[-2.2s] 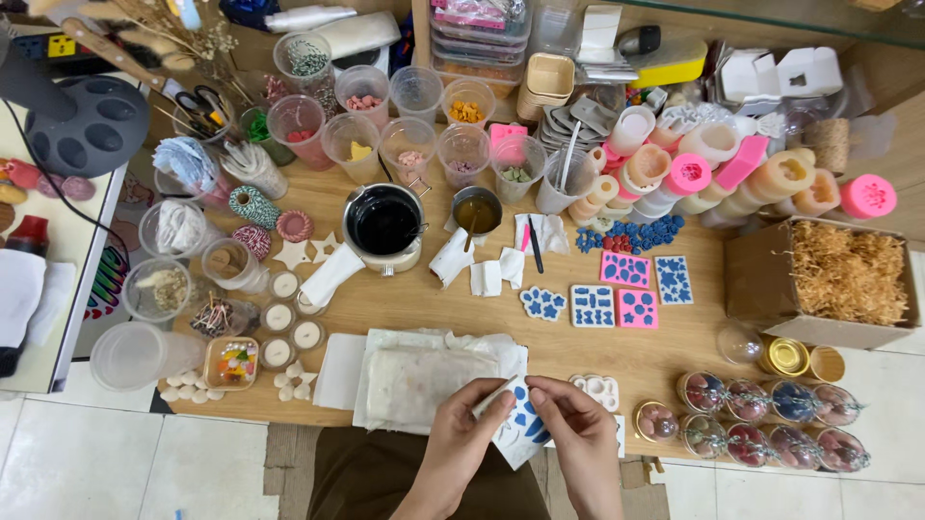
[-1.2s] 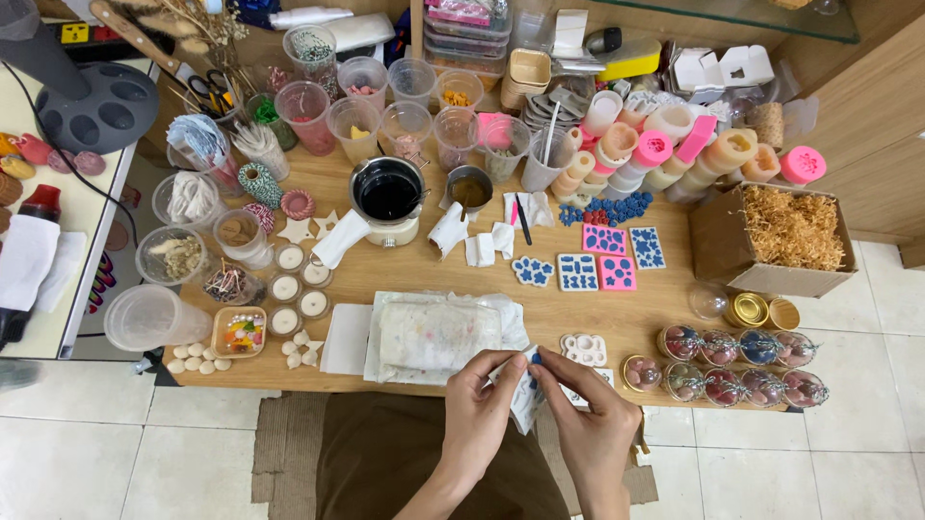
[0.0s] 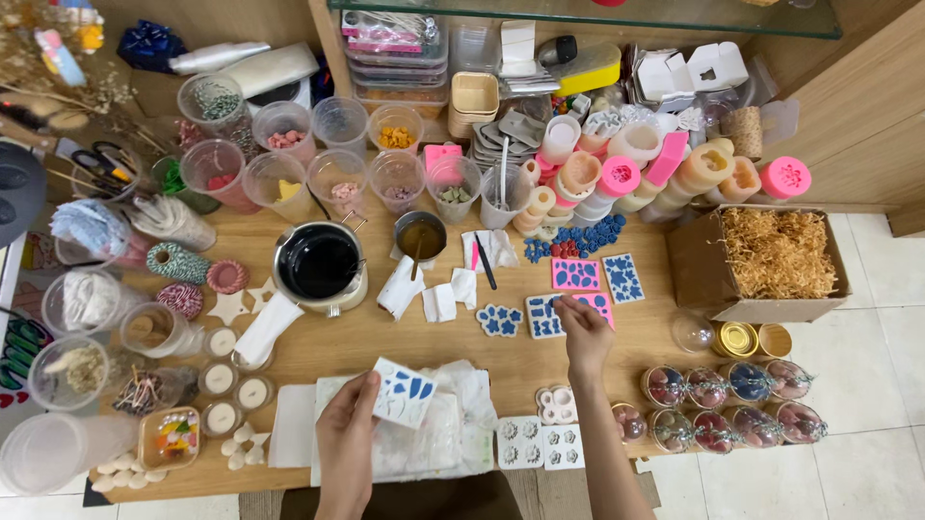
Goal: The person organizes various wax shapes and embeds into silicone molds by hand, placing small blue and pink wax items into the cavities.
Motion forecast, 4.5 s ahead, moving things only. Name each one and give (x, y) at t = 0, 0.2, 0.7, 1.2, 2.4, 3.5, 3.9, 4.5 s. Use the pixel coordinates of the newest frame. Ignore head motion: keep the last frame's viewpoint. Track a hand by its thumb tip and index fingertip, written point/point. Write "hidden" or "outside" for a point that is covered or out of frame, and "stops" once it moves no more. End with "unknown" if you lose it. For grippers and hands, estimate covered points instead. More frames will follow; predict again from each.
white silicone leaf mold: (403, 393) (406, 402) (428, 412) (431, 411) (451, 382) (469, 445) (477, 438) (464, 400)
small blue wax leaf: (556, 300) (552, 278) (540, 261) (542, 262) hidden hidden hidden hidden
thin blue wax leaf: hidden hidden hidden hidden (448, 368) (461, 443) (471, 432) (544, 330)
left hand: (372, 383)/(383, 376) (380, 389)/(386, 385) (402, 395)/(407, 395) (406, 392)/(410, 394) (426, 377)/(433, 376) (453, 442)/(456, 430) (460, 432)/(465, 423) (438, 397)/(439, 392)
right hand: (559, 307)/(564, 298) (554, 278)/(561, 275) (541, 262)/(547, 260) (544, 270)/(552, 259) (483, 349)/(484, 329) (472, 457)/(483, 437) (483, 442)/(488, 427) (547, 336)/(552, 326)

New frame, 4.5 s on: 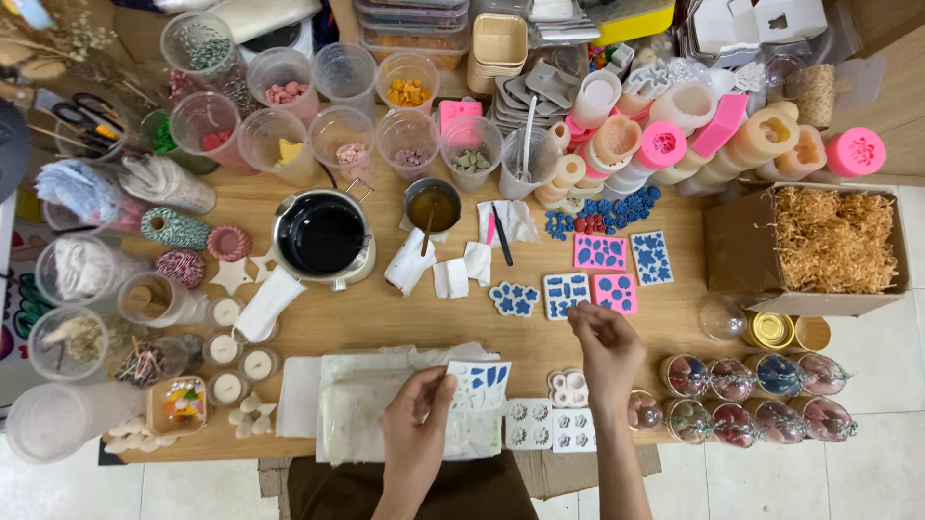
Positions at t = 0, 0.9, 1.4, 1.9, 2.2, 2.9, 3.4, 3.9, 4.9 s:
white silicone leaf mold: (478, 386) (478, 377) (478, 380) (475, 383) (474, 380) (473, 382) (478, 360) (480, 414) (505, 418)
thin blue wax leaf: (569, 311) (550, 243) (545, 243) (551, 235) hidden hidden hidden hidden hidden
small blue wax leaf: hidden hidden hidden hidden hidden hidden (492, 345) (483, 399) (542, 392)
left hand: (450, 383)/(452, 375) (451, 370)/(452, 365) (451, 375)/(452, 371) (446, 377)/(447, 371) (446, 376)/(447, 370) (444, 375)/(445, 371) (448, 360)/(456, 355) (455, 403)/(472, 389) (472, 406)/(483, 393)
right hand: (573, 317)/(579, 306) (553, 247)/(559, 239) (545, 249)/(550, 243) (557, 239)/(562, 233) (562, 243)/(567, 237) (558, 240)/(569, 233) (514, 345)/(518, 321) (482, 423)/(498, 391) (547, 401)/(547, 383)

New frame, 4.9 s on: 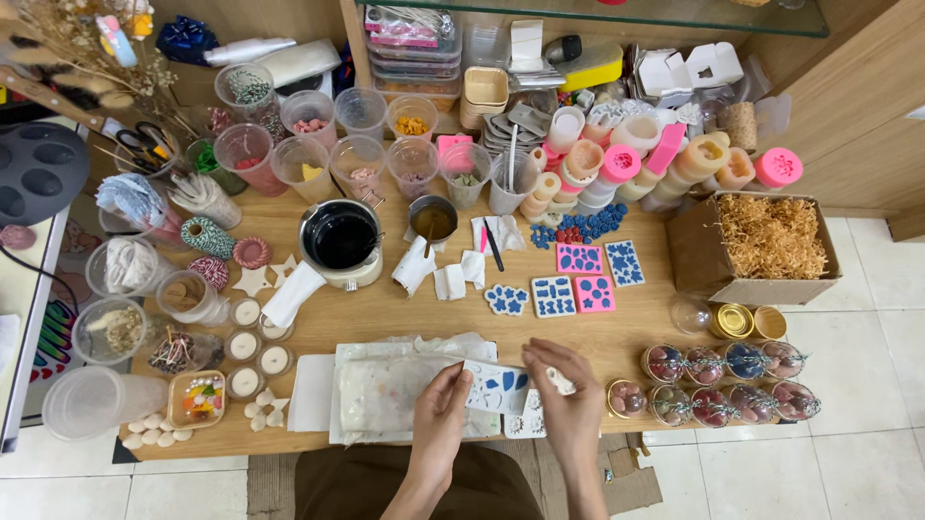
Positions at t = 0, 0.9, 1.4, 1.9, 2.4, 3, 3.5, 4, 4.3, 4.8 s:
white silicone leaf mold: (496, 387) (463, 394) (464, 395) (467, 392) (466, 395) stops
small blue wax leaf: (526, 354) (546, 239) (543, 244) stops
left hand: (467, 374)/(477, 368) (434, 383)/(438, 376) (437, 382)/(441, 375) (439, 380)/(444, 375) (438, 381)/(443, 377) stops
right hand: (530, 361)/(530, 348) (546, 243)/(550, 237) (549, 249)/(551, 241) (554, 248)/(558, 239) (552, 253)/(556, 243) stops

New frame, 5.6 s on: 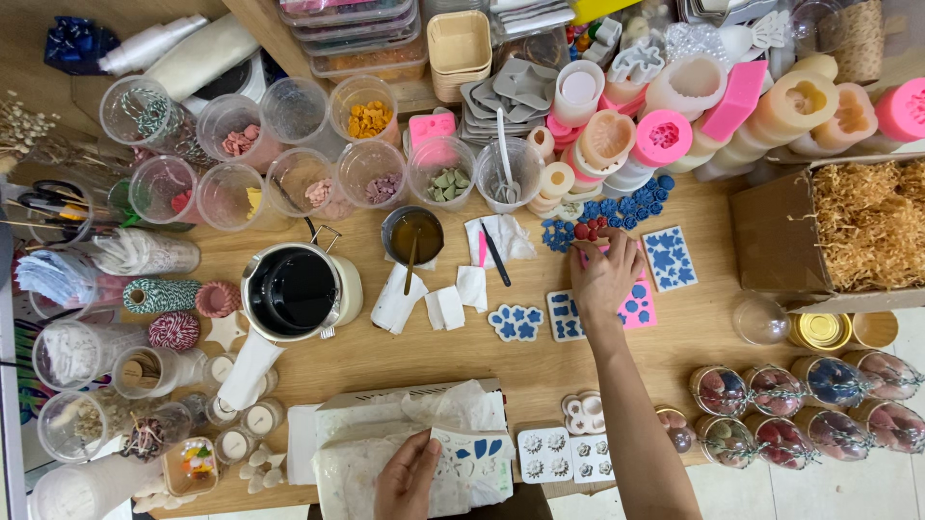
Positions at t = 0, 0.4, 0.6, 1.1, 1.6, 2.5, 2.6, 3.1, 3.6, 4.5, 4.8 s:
white silicone leaf mold: (470, 455) (470, 439) (473, 441) (441, 462) (441, 462) outside outside outside outside (475, 460) (469, 452)
pink rectangular mold with blue wax shapes: (607, 257) (607, 257) (607, 257) (616, 269) (633, 268) (540, 379) stops
blue wax leaf: hidden (498, 423) (500, 424) (466, 445) (467, 444) outside outside outside outside (601, 262) (592, 238)
long blue wax leaf: hidden (483, 427) (486, 427) (453, 448) (453, 446) outside outside hidden hidden (483, 458) (478, 448)
left hand: (435, 443)/(442, 432) (436, 434)/(447, 423) (436, 440)/(451, 429) (405, 457)/(415, 443) (405, 462)/(416, 448) outside outside outside outside (448, 448)/(449, 433) (444, 451)/(445, 437)
right hand: (574, 249)/(580, 243) (601, 318)/(600, 301) (573, 348)/(589, 325) (580, 287)/(655, 271) (662, 262)/(652, 263) outside outside outside outside (610, 264)/(607, 260) (597, 237)/(596, 234)

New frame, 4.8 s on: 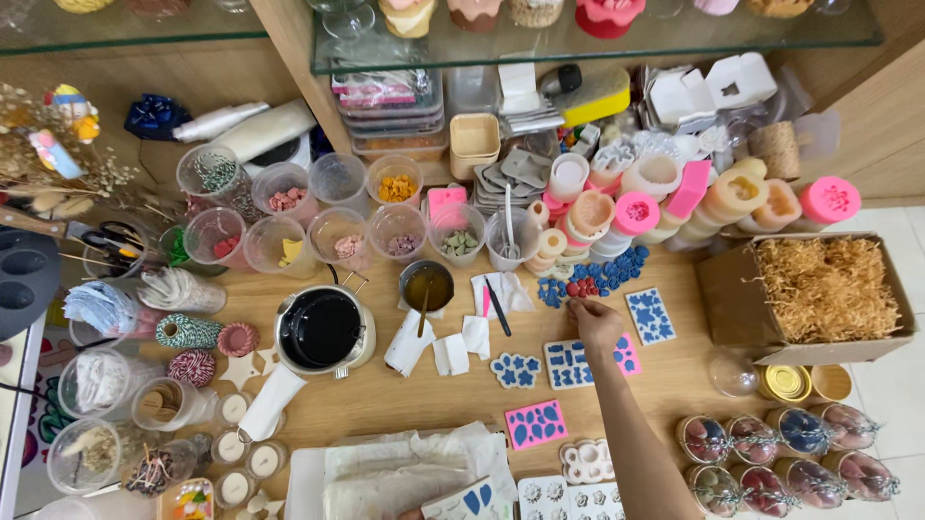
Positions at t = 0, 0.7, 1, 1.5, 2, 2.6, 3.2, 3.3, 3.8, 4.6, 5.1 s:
white silicone leaf mold: (462, 506) (462, 511) (462, 511) (466, 515) (468, 515) (466, 519) (466, 477) (463, 499) outside outside outside
blue wax leaf: (571, 302) (566, 304) (564, 304) (560, 305) (554, 303) (550, 302) hidden hidden hidden hidden hidden
long blue wax leaf: (471, 501) (472, 502) (472, 504) (477, 505) (477, 506) (475, 508) (474, 458) (477, 470) outside outside (562, 493)
rounded blue wax leaf: (486, 494) (486, 495) (487, 496) (489, 497) (491, 498) (488, 501) (485, 448) (489, 462) outside outside (488, 506)
left hand: (439, 503)/(439, 491) (438, 505)/(438, 494) (439, 504)/(439, 497) (441, 510)/(442, 500) (441, 512)/(444, 501) (438, 512)/(439, 503) (431, 490)/(442, 475) (430, 505)/(445, 483) outside outside outside/(458, 507)
right hand: (575, 301)/(574, 299) (569, 307)/(573, 301) (565, 307)/(571, 300) (562, 304)/(568, 301) (552, 309)/(556, 299) (535, 312)/(533, 295) (513, 488)/(518, 466) outside/(502, 504) outside outside (580, 501)/(571, 473)

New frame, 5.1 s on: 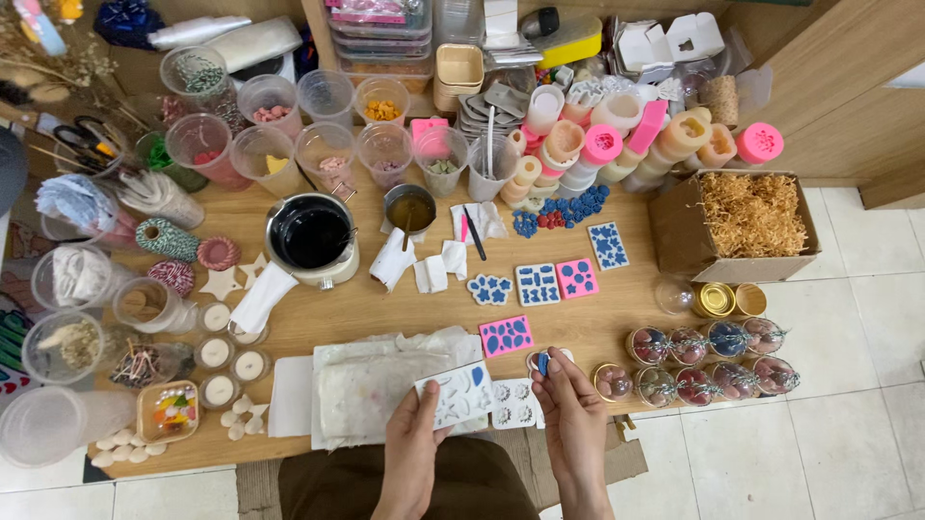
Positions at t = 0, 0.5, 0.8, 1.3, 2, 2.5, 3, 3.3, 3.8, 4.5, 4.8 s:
white silicone leaf mold: (455, 396) (420, 414) (420, 415) (425, 412) (430, 380) (448, 429) (450, 407) (420, 407) (421, 405) (425, 402) (430, 395)
long blue wax leaf: (542, 364) (562, 251) (546, 240) (545, 238) hidden hidden hidden hidden hidden hidden hidden
rounded blue wax leaf: (477, 376) (441, 398) (441, 397) (447, 394) (457, 360) (478, 395) (506, 376) (545, 314) (550, 236) stops
left hand: (430, 387)/(449, 381) (399, 403)/(409, 400) (399, 399)/(407, 401) (406, 398)/(415, 397) (430, 374)/(434, 371) (448, 418)/(454, 408) (438, 400)/(441, 395) (414, 398)/(416, 392) (415, 395)/(413, 394) (420, 391)/(418, 392) (426, 386)/(428, 385)
right hand: (558, 367)/(550, 350) (566, 253)/(568, 247) (548, 240)/(552, 237) (552, 235)/(554, 234) (455, 385)/(466, 357) (479, 414)/(490, 386) (520, 384)/(513, 366) (556, 316)/(557, 303) (555, 236)/(558, 235) (562, 231)/(562, 231) (568, 249)/(564, 247)

